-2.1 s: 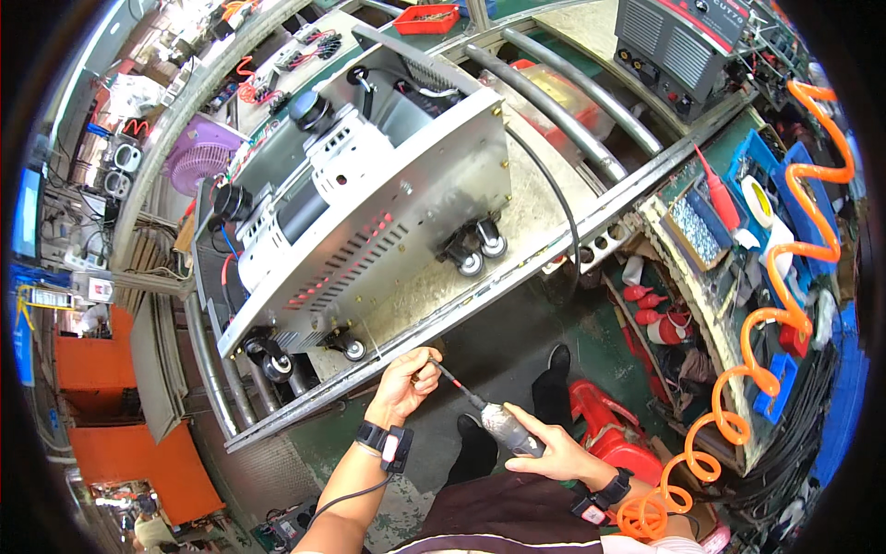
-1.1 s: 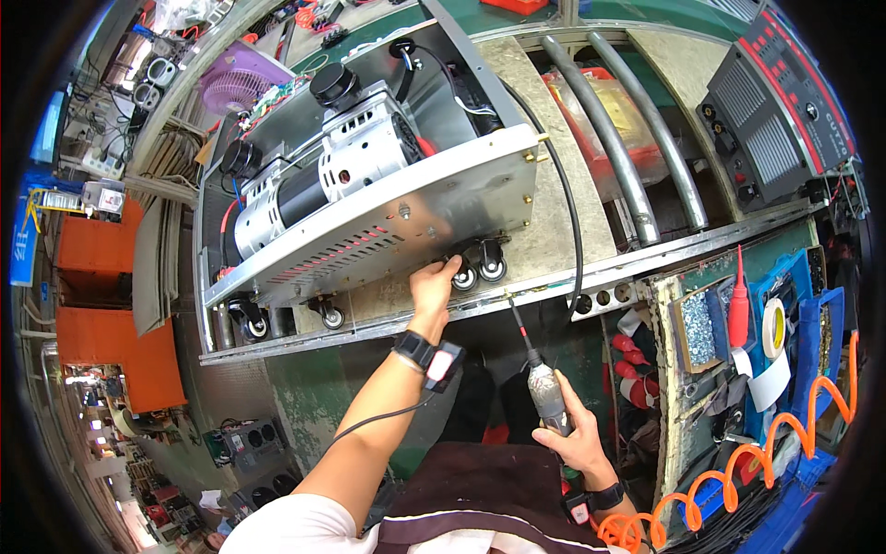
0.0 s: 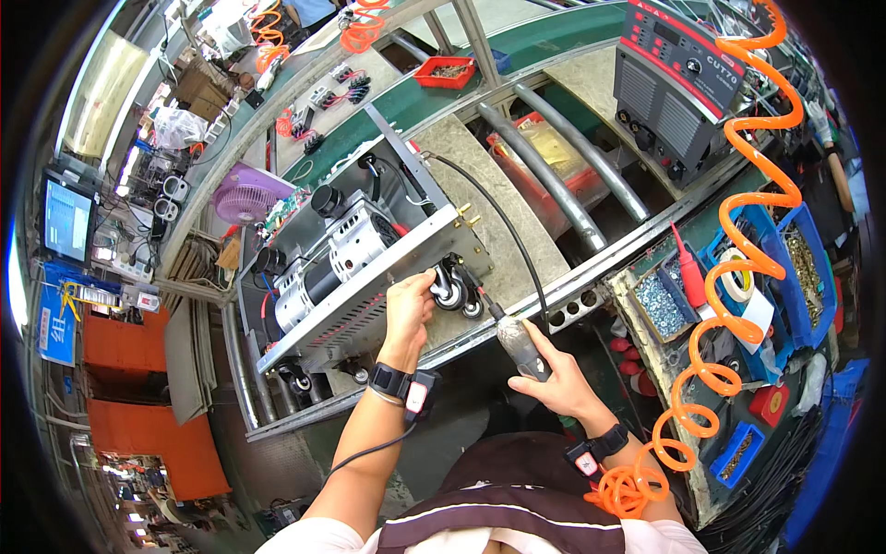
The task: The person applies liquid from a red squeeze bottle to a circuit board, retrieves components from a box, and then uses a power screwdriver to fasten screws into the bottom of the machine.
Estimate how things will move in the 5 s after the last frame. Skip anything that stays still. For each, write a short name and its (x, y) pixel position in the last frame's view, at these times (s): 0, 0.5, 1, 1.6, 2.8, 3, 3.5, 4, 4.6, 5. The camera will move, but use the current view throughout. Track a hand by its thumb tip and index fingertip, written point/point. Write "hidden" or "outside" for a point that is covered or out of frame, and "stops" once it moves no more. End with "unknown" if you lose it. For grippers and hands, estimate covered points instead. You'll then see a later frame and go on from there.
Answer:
pneumatic screwdriver: (521, 346) (517, 331) (516, 330) (517, 330) (514, 390) (514, 388) (504, 383) (493, 351) stops
black swivel caster wheel: (447, 287) (447, 268) stops
left hand: (431, 270)/(438, 278) (422, 262)/(432, 259) (424, 263)/(433, 259) (426, 259)/(435, 258) (421, 292)/(435, 297) (426, 287)/(439, 296) (425, 281)/(439, 289) (444, 304)/(453, 297) (445, 308)/(453, 304) (438, 297)/(451, 292)
right hand: (513, 380)/(528, 318) (512, 369)/(526, 305) (514, 367)/(526, 302) (512, 365)/(525, 301) (515, 430)/(518, 358) (512, 427)/(518, 358) (501, 422)/(509, 355) (485, 387)/(500, 325) (478, 387)/(498, 327) (478, 387)/(497, 316)

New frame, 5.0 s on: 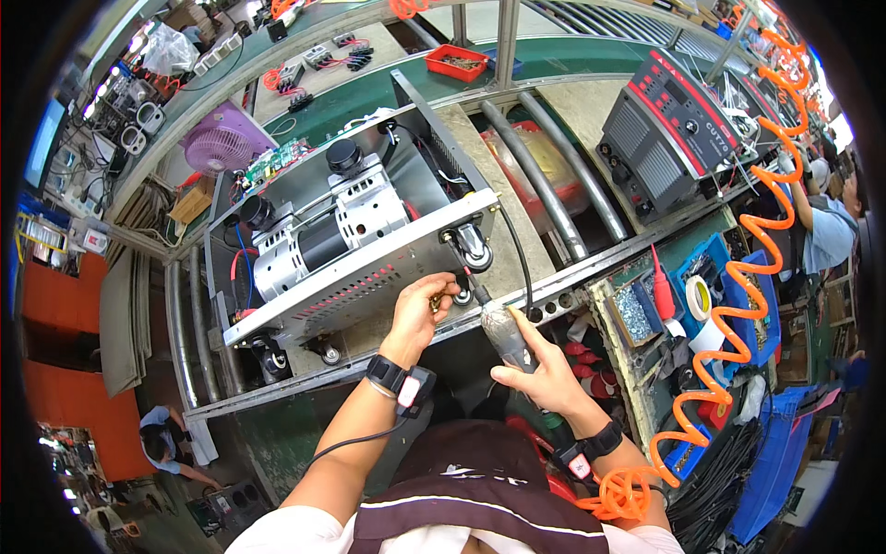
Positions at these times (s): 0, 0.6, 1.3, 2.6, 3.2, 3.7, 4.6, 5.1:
pneumatic screwdriver: (507, 337) (515, 350) (536, 340) (518, 342) (500, 335) (511, 372) (506, 386) (509, 384)
handful of brass screws: (436, 302) (458, 277) hidden hidden hidden hidden hidden hidden
left hand: (441, 279)/(452, 277) (444, 244)/(464, 251) (461, 238)/(470, 247) (445, 267)/(455, 275) (436, 303)/(440, 310) (437, 279)/(449, 283) (456, 315)/(460, 321) (458, 314)/(466, 318)
right hand: (495, 372)/(515, 304) (509, 392)/(523, 320) (531, 385)/(545, 312) (515, 383)/(523, 315) (491, 365)/(510, 301) (505, 409)/(518, 346) (510, 419)/(512, 366) (509, 409)/(518, 359)

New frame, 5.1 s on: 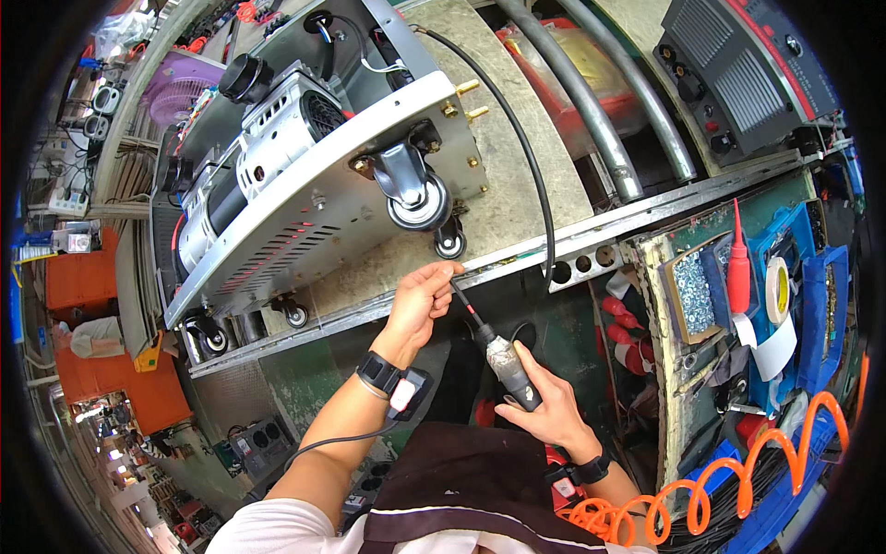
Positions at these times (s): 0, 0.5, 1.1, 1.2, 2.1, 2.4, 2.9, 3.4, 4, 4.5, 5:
pneumatic screwdriver: (509, 371) (516, 359) (518, 358) (522, 364) (563, 355) (560, 356) (569, 361) (574, 407) (650, 473) (661, 471) (599, 398)
black swivel caster wheel: (448, 240) (448, 240) (448, 240) (448, 240) (401, 282) (412, 277) (485, 208) (489, 231) stops
slim tape-wrapped blade tool: hidden hidden hidden hidden hidden hidden hidden (687, 368) (704, 326) (717, 353) (430, 248)
left hand: (449, 266)/(461, 270) (444, 255)/(459, 259) (447, 273)/(454, 281) (459, 278)/(465, 284) (383, 267)/(389, 269) (391, 257)/(390, 274) (463, 196)/(459, 198) (547, 293)/(547, 311) (687, 347)/(680, 335) (695, 365)/(680, 350) (439, 253)/(435, 268)
right hand: (506, 403)/(525, 339) (511, 398)/(522, 331) (516, 394)/(523, 332) (521, 401)/(524, 338) (553, 389)/(570, 330) (551, 390)/(568, 330) (557, 395)/(577, 336) (558, 442)/(579, 385) (624, 500)/(661, 462) (642, 499)/(674, 446) (590, 434)/(608, 373)

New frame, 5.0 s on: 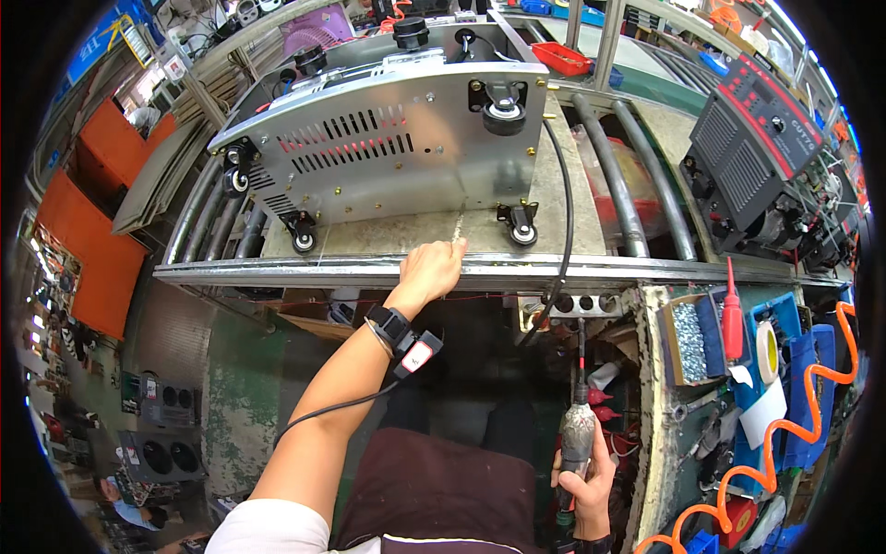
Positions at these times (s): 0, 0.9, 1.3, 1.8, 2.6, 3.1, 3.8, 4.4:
pneumatic screwdriver: (577, 438) (598, 444) (607, 447) (592, 476) (660, 519) (720, 541) (740, 509) (761, 510)
slim tape-wrapped blade tool: (457, 235) (449, 230) (429, 184) (490, 346) (707, 406) stops
left hand: (463, 242)/(448, 266) (463, 211)/(450, 228) (446, 171)/(432, 181) (501, 346)/(479, 367) (720, 392)/(725, 397) (819, 358)/(813, 366) (764, 176)/(768, 179) (831, 325)/(825, 336)
right hand: (561, 475)/(589, 416) (582, 479)/(608, 423) (593, 482)/(617, 426) (564, 513)/(607, 454) (631, 543)/(667, 513) outside/(719, 537) (724, 534)/(745, 501) (753, 521)/(761, 510)

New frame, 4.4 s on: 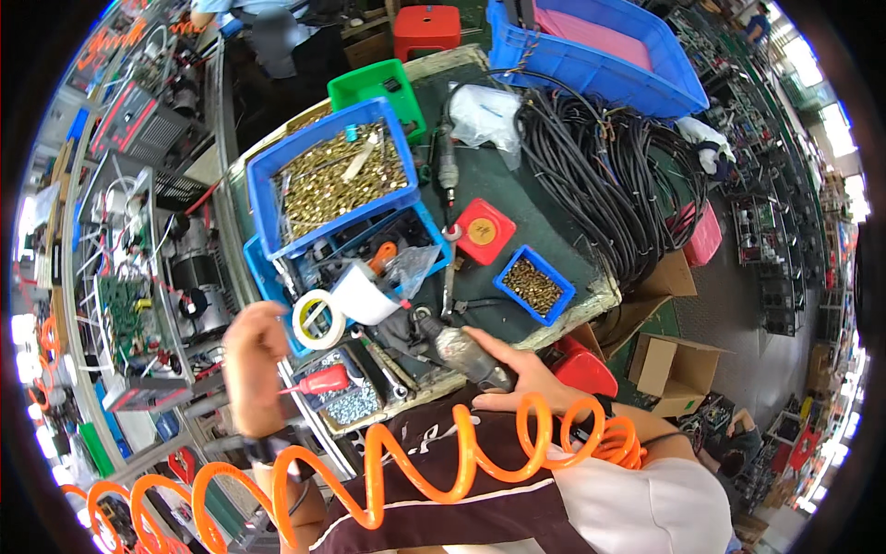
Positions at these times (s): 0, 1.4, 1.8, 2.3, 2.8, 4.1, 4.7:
pneumatic screwdriver: (469, 357) (567, 343) (517, 420) (492, 431) (510, 407) (477, 411) (484, 429)
slim tape-wrapped blade tool: (389, 367) (389, 367) (389, 367) (389, 367) (389, 367) (437, 447) (369, 509)
left hand: (262, 312)/(275, 309) (514, 293)/(519, 297) (400, 396)/(416, 398) (399, 416)/(414, 419) (402, 395)/(422, 388) (450, 450)/(467, 448) (371, 512)/(382, 501)
right hand: (478, 405)/(471, 327) (578, 381)/(563, 323) (537, 448)/(507, 402) (524, 449)/(488, 413) (533, 435)/(500, 391) (507, 428)/(464, 396) (508, 432)/(467, 425)

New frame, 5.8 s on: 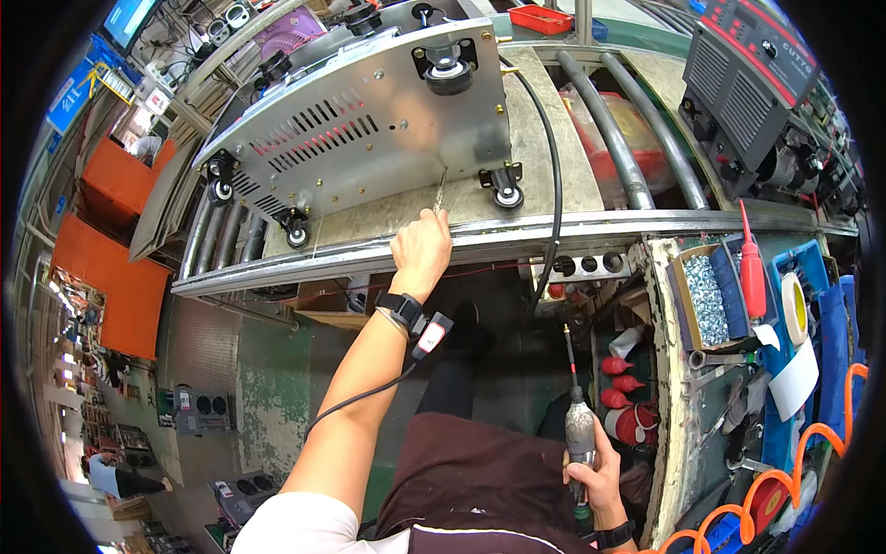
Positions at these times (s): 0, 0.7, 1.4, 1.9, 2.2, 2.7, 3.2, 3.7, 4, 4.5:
pneumatic screwdriver: (580, 435) (574, 417) (588, 398) (587, 391) (583, 384) (594, 393) (576, 371) (532, 336) (517, 335) (507, 338)
slim tape-wrapped blade tool: (439, 202) (443, 200) (435, 196) (445, 201) (449, 197) (427, 195) (405, 187) (378, 196) (398, 207) (402, 206)
left hand: (445, 213)/(430, 228) (450, 198)/(449, 228) (450, 172)/(438, 183) (452, 212)/(439, 231) (455, 186)/(449, 206) (447, 173)/(435, 184) (422, 171)/(402, 181) (401, 178)/(389, 185) (406, 219)/(396, 239) (414, 225)/(402, 243)
right hand: (569, 466)/(586, 415) (563, 450)/(580, 395) (575, 443)/(594, 368) (575, 433)/(593, 367) (574, 427)/(589, 359) (586, 442)/(596, 361) (571, 421)/(581, 342) (530, 388)/(537, 314) (512, 380)/(520, 311) (503, 377)/(511, 318)

